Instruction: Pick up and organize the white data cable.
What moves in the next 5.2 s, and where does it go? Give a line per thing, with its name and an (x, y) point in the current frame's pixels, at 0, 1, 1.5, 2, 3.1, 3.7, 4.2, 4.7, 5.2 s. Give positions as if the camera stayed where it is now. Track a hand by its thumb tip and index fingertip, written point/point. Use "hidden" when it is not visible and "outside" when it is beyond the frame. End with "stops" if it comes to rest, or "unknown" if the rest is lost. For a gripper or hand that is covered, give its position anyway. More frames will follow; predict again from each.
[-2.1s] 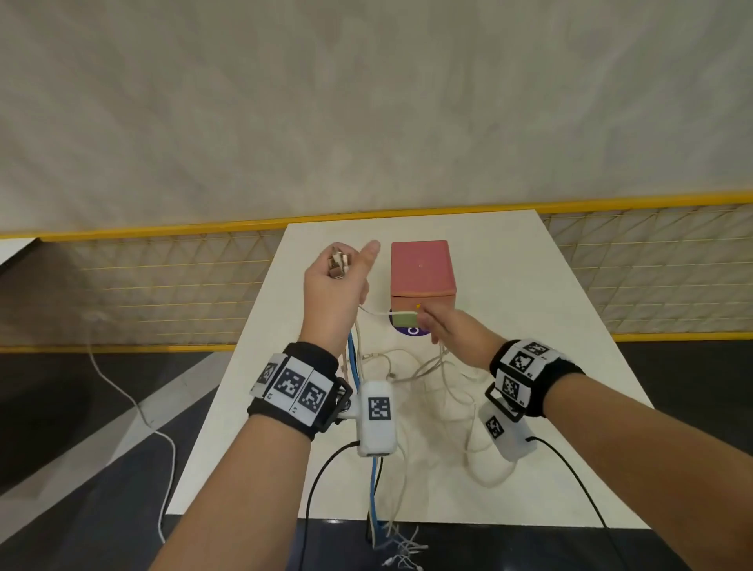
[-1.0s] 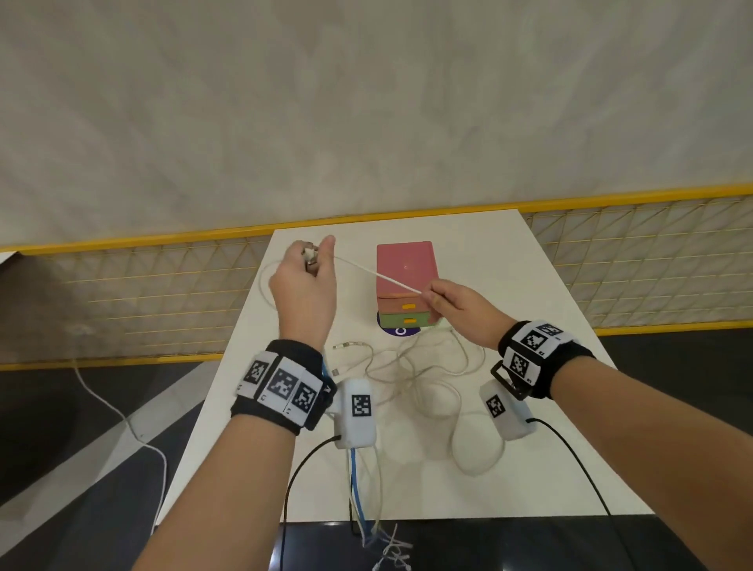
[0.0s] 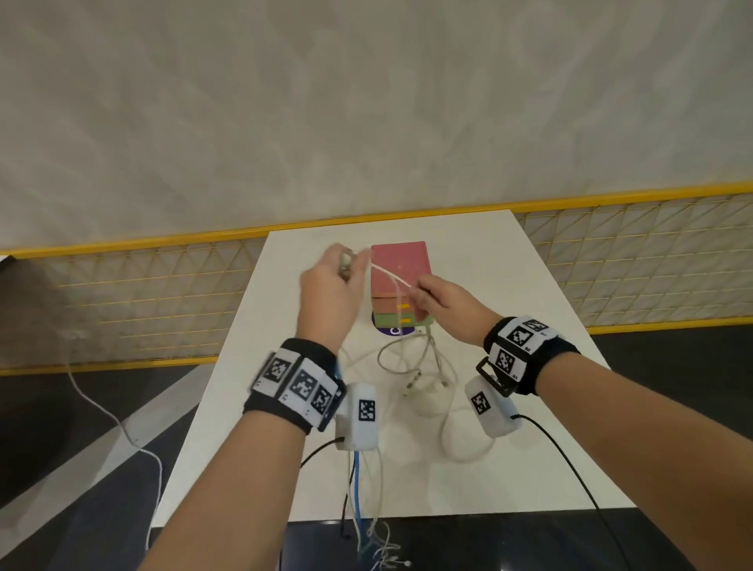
bundle of white, blue and black cables: (340, 367) (321, 369) (339, 378) (333, 379) (339, 394) (345, 404) (338, 404) (346, 401) (354, 382)
white data cable: (398, 279) (406, 299) (373, 392) (363, 410) (372, 421) hidden hidden hidden hidden
white data cable: hidden hidden hidden (420, 353) (420, 353) (420, 353) (400, 333) (401, 342) (369, 347)
left hand: (367, 249)/(355, 268) (352, 253)/(348, 270) (404, 299)/(416, 286) (377, 275)/(384, 280) (366, 293)/(371, 301) (373, 302)/(376, 314) (359, 300)/(363, 313) (402, 312)/(391, 301) (377, 280)/(380, 279)
right hand: (413, 291)/(418, 307) (418, 330)/(411, 304) (397, 365)/(354, 344) (380, 420)/(364, 430) (422, 451)/(411, 459) (429, 386)/(416, 379) (420, 349)/(408, 349) (406, 302)/(397, 304) (384, 353)/(371, 306)

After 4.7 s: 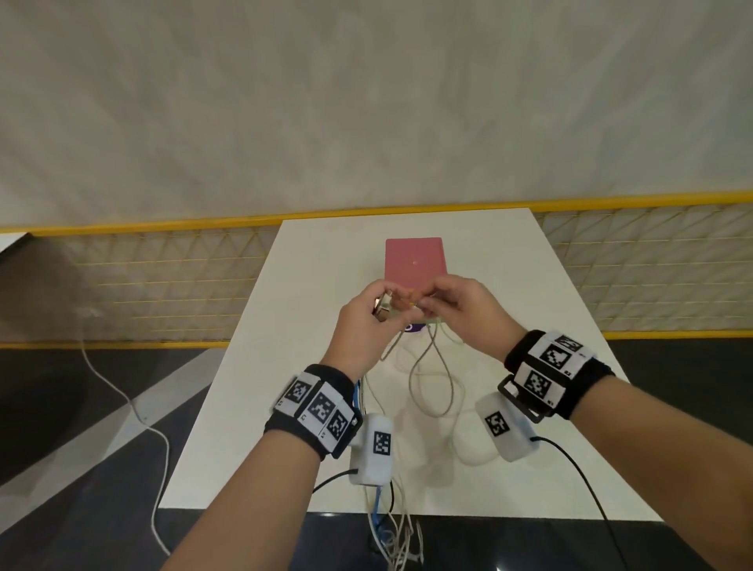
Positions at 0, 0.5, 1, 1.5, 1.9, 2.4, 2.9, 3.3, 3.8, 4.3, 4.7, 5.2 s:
bundle of white, blue and black cables: (359, 398) (368, 380) (328, 380) (326, 376) (320, 378) (332, 393) (335, 379) (330, 385) (338, 403) (333, 406) (343, 398) (363, 371)
white data cable: (429, 347) (398, 352) (432, 301) (462, 324) (405, 312) (393, 310) (450, 347) (420, 503) outside hidden hidden hidden
white data cable: (459, 430) (459, 430) (459, 430) (459, 430) (459, 430) (459, 430) (459, 430) (459, 430) (459, 430) (389, 343) (376, 337) (420, 379)
left hand: (419, 310)/(409, 298) (396, 277)/(399, 276) (403, 294)/(401, 282) (404, 302)/(403, 282) (365, 256)/(353, 233) (331, 250)/(329, 273) (392, 268)/(369, 294) (375, 260)/(348, 293) (393, 286)/(370, 314) (369, 294)/(351, 325) (352, 302)/(359, 313) (372, 262)/(377, 278)
right hand: (423, 300)/(415, 302) (399, 351)/(388, 302) (427, 297)/(434, 310) (425, 291)/(440, 312) (438, 307)/(438, 328) (449, 344)/(452, 359) (439, 297)/(433, 313) (398, 469)/(395, 471) (419, 385)/(407, 375) (408, 389)/(393, 376) (394, 363)/(378, 365) (442, 402)/(428, 393)

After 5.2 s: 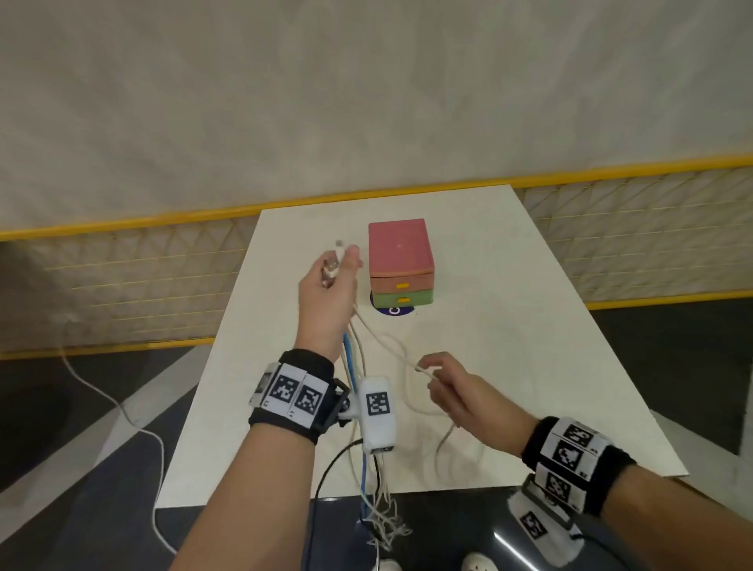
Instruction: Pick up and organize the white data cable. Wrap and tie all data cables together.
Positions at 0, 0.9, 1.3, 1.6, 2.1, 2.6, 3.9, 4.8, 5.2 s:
bundle of white, blue and black cables: (352, 357) (352, 379) (346, 394) (347, 409) (342, 414) (382, 421) (436, 419) (413, 351) (466, 440)
white data cable: (406, 360) (405, 369) (417, 439) (425, 471) (424, 473) (476, 499) hidden hidden hidden
left hand: (353, 246)/(360, 262) (375, 259)/(378, 274) (372, 277)/(373, 293) (376, 289)/(377, 303) (369, 298)/(370, 313) (424, 306)/(420, 316) (461, 297)/(454, 333) (383, 246)/(377, 278) (453, 326)/(467, 330)
right hand: (432, 382)/(418, 374) (409, 386)/(395, 379) (418, 403)/(399, 408) (415, 480)/(405, 490) (420, 467)/(403, 461) (490, 495)/(486, 493) (402, 403)/(428, 434) (417, 379)/(454, 412) (419, 357)/(446, 382)

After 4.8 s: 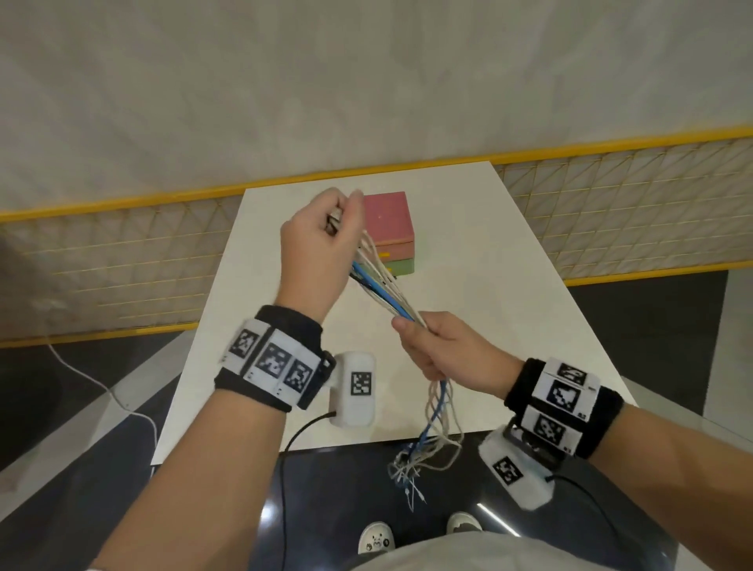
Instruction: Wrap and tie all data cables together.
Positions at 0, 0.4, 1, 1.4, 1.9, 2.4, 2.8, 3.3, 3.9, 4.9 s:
bundle of white, blue and black cables: (386, 292) (433, 367) (394, 287) (467, 339) (389, 255) (407, 253) (393, 226) (363, 192) (368, 225) (407, 274)
left hand: (356, 195)/(352, 227) (418, 259)/(435, 274) (352, 233)/(354, 225) (418, 249)/(420, 276) (317, 202)/(329, 204) (392, 165)/(349, 225) (379, 133)/(341, 196) (317, 100)/(304, 166) (335, 149)/(330, 178) (410, 232)/(411, 243)
right hand: (391, 318)/(423, 345) (392, 299)/(415, 317) (408, 295)/(425, 321) (400, 280)/(422, 302) (432, 257)/(438, 288) (433, 285)/(429, 288) (381, 269)/(371, 251) (382, 239)/(396, 162) (378, 256)/(406, 164) (417, 249)/(391, 222)

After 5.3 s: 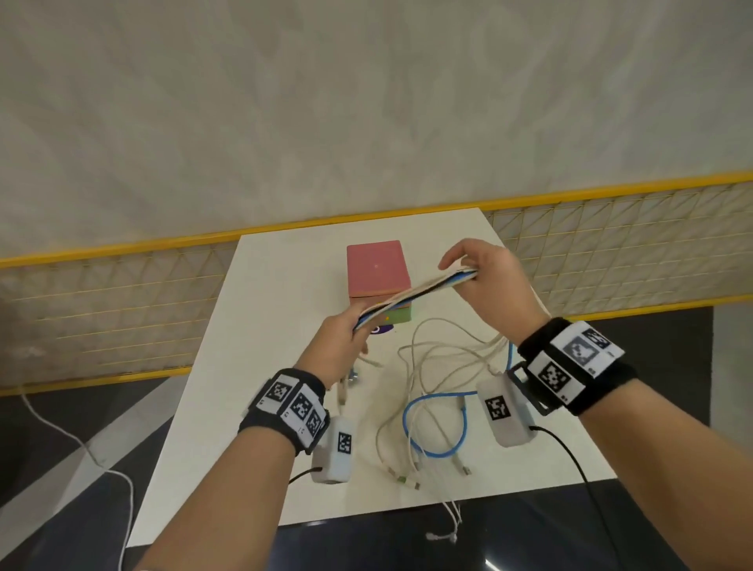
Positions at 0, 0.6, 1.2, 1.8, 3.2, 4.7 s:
bundle of white, blue and black cables: (418, 291) (411, 309) (410, 289) (439, 365) (395, 261) (382, 318)
left hand: (376, 316)/(384, 304) (405, 324)/(405, 326) (428, 280)/(429, 263) (447, 279)/(426, 289) (379, 257)/(394, 279) (403, 328)/(404, 334)
right hand: (461, 283)/(444, 272) (436, 306)/(424, 295) (414, 303)/(417, 323) (399, 305)/(403, 320) (404, 298)/(409, 324) (396, 303)/(407, 316)

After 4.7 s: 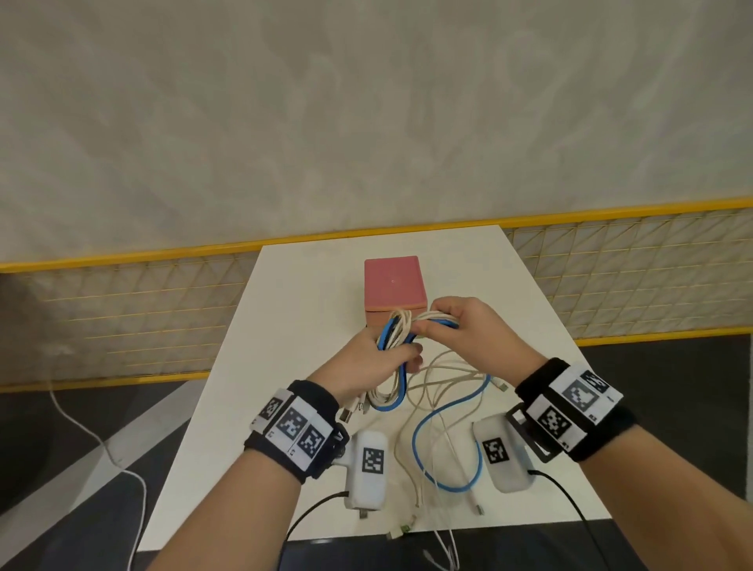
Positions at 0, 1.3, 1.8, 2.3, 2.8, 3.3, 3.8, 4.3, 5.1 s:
bundle of white, blue and black cables: (398, 336) (359, 318) (337, 282) (381, 339) (354, 310) (368, 310) (332, 293) (343, 310) (367, 338)
left hand: (418, 346)/(419, 352) (350, 251)/(342, 273) (370, 246)/(358, 269) (413, 338)/(390, 346) (376, 300)/(368, 311) (406, 303)/(389, 300) (347, 259)/(331, 264) (378, 297)/(354, 326) (384, 344)/(382, 334)
right hand: (411, 321)/(422, 335) (417, 371)/(417, 362) (375, 351)/(382, 356) (393, 334)/(388, 302) (417, 330)/(411, 332) (387, 345)/(385, 323) (408, 406)/(414, 333) (401, 373)/(385, 376) (402, 339)/(398, 328)

